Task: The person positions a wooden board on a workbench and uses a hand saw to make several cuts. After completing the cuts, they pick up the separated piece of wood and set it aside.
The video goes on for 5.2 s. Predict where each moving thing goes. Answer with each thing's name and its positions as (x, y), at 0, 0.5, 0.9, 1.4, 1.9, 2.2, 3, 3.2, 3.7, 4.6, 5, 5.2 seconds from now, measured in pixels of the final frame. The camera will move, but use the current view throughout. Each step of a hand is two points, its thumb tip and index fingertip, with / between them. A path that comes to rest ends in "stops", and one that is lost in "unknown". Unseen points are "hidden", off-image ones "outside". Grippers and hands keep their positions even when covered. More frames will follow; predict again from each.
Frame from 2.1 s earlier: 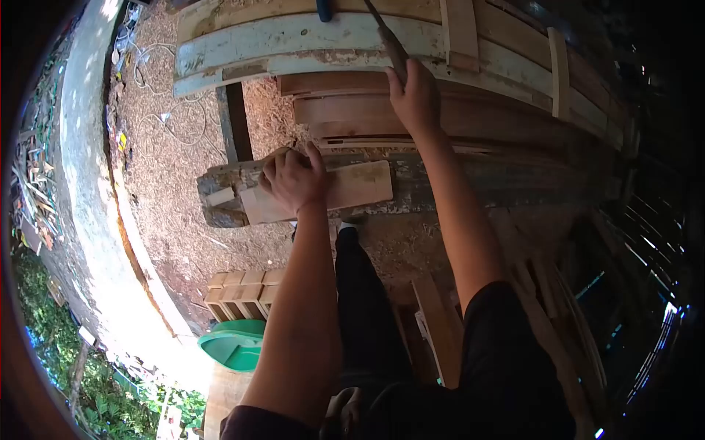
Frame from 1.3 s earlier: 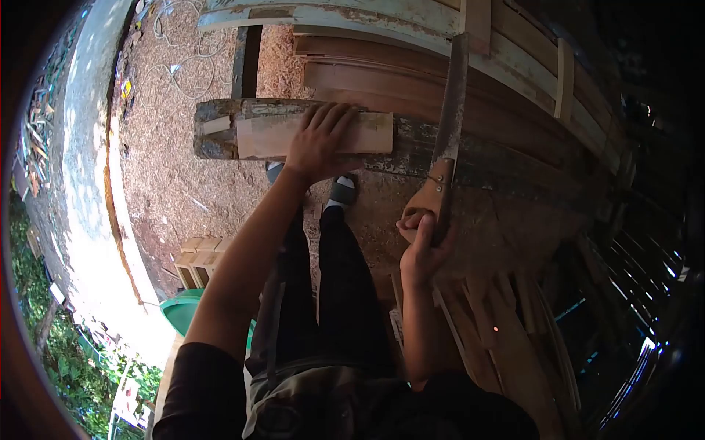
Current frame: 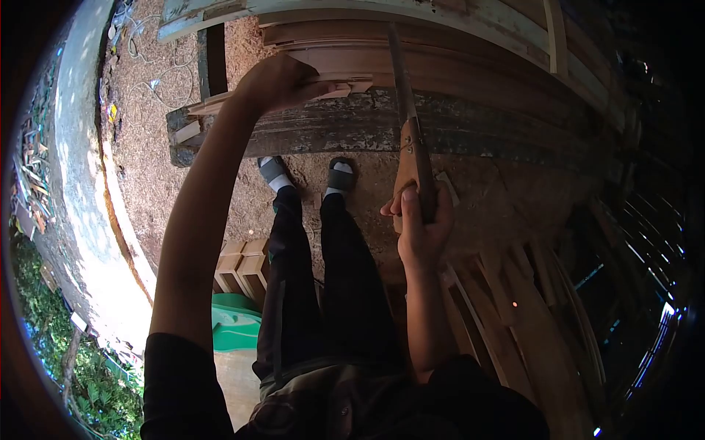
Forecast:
hand saw with wooden handle: (409, 114) (396, 118) (383, 121) (379, 124) (376, 123) (396, 121) (367, 108) (365, 112) (351, 127) (341, 120) stops
short pale wooden board: (297, 92) (284, 117) (279, 117) (271, 121) (269, 120) (275, 119) (278, 119) (278, 116) (280, 111) stops
left hand: (332, 87)/(309, 85) (325, 130)/(313, 81) (323, 134)/(315, 83) (315, 138)/(309, 88) (314, 126)/(306, 89) (310, 74)/(310, 71) (320, 71)/(312, 72) (321, 68)/(312, 72) (327, 69)/(318, 76) (331, 74)/(322, 79) stops
right hand: (406, 189)/(409, 193) (404, 193)/(402, 204) (395, 190)/(396, 203) (394, 189)/(392, 207) (391, 192)/(390, 210) (395, 204)/(399, 213) (369, 181)/(382, 150) (352, 183)/(364, 153) (350, 182)/(364, 157) (341, 177)/(351, 154) (343, 174)/(357, 148) (342, 173)/(353, 156)

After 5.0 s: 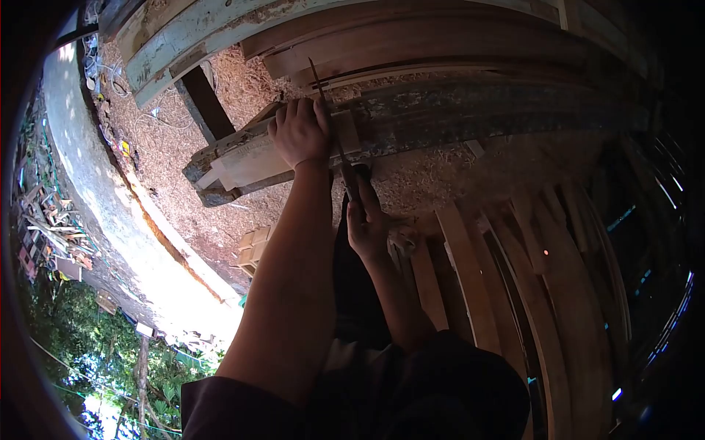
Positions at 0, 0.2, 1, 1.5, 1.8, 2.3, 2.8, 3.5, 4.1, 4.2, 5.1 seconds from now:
hand saw with wooden handle: (339, 148) (340, 149) (344, 147) (345, 150) (347, 155) (342, 159) (343, 160) (343, 157) (348, 164) stops
right hand: (351, 202)/(359, 174) (350, 203)/(357, 178) (356, 198)/(362, 176) (356, 198)/(361, 174) (361, 197)/(362, 173) (349, 203)/(356, 178) (353, 204)/(360, 179) (351, 203)/(356, 180) (359, 208)/(365, 185) (356, 212)/(363, 190) (354, 212)/(361, 190)

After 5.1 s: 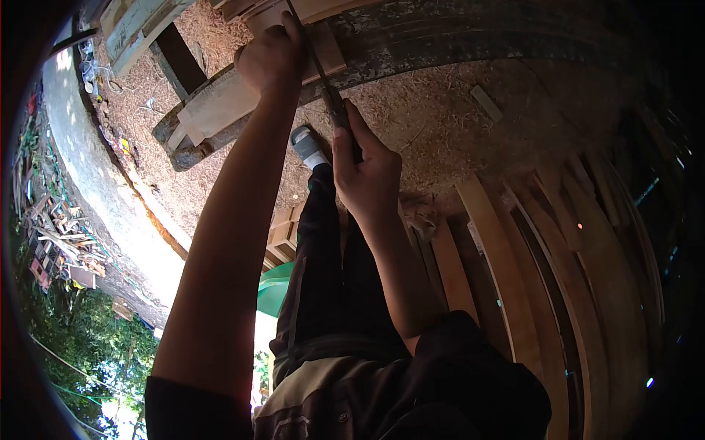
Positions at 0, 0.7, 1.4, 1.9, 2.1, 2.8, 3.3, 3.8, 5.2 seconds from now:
hand saw with wooden handle: (321, 70) (319, 66) (322, 71) (325, 80) (324, 76) (331, 85) (321, 73) (326, 83) (329, 87)
right hand: (338, 135)/(347, 107) (335, 130)/(345, 102) (339, 133)/(349, 105) (340, 140)/(350, 114) (340, 137)/(350, 110) (346, 145)/(358, 116) (335, 133)/(348, 103) (343, 143)/(352, 115) (344, 148)/(352, 122)

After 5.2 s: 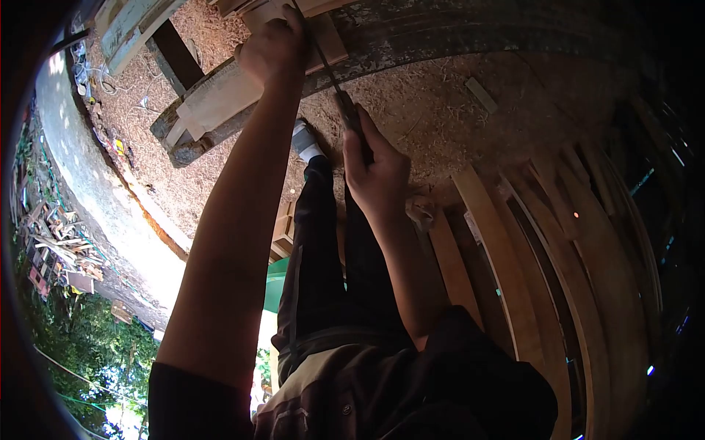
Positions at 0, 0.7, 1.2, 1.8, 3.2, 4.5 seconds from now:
hand saw with wooden handle: (333, 78) (330, 77) (360, 56) (329, 65) (342, 93) (346, 104)
right hand: (349, 137)/(356, 113) (347, 130)/(356, 104) (364, 99)/(368, 70) (341, 114)/(349, 82) (353, 142)/(360, 113) (359, 148)/(363, 123)

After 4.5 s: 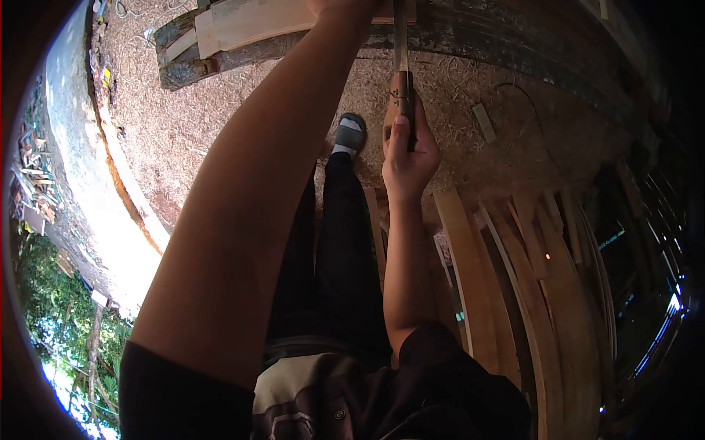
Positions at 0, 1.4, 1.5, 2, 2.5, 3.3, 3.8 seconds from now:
hand saw with wooden handle: (401, 66) (402, 75) (402, 58) (402, 60) (404, 64) (400, 44) (412, 56)
right hand: (401, 117)/(408, 94) (398, 135)/(414, 111) (401, 120)/(417, 95) (398, 118)/(415, 94) (404, 122)/(413, 101) (391, 99)/(406, 75) (402, 119)/(427, 94)

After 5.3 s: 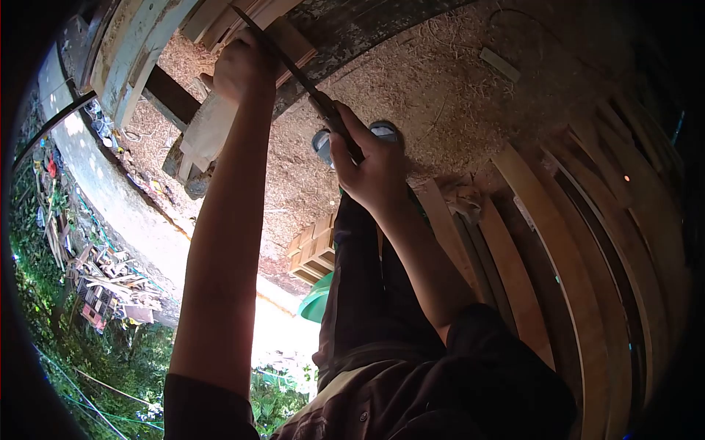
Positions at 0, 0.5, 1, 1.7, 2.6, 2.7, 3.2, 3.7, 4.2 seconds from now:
hand saw with wooden handle: (304, 81) (312, 92) (295, 71) (304, 84) (322, 44) (328, 47) (289, 77) (284, 36) (299, 75)
short pale wooden board: (238, 92) (237, 93) (237, 93) (237, 91) (238, 100) (236, 101) (234, 104) (223, 106) (235, 94)
left hand: (240, 31)/(246, 53) (248, 24)/(250, 47) (243, 29)/(249, 51) (243, 30)/(249, 50) (242, 42)/(249, 49) (239, 44)/(247, 53) (238, 46)/(249, 56) (222, 37)/(223, 35) (230, 35)/(239, 46)
right hand: (336, 139)/(341, 109) (342, 145)/(349, 110) (332, 133)/(335, 102) (336, 140)/(339, 108) (375, 116)/(371, 73) (380, 116)/(379, 76) (337, 150)/(325, 70) (349, 138)/(359, 157) (333, 140)/(343, 149)

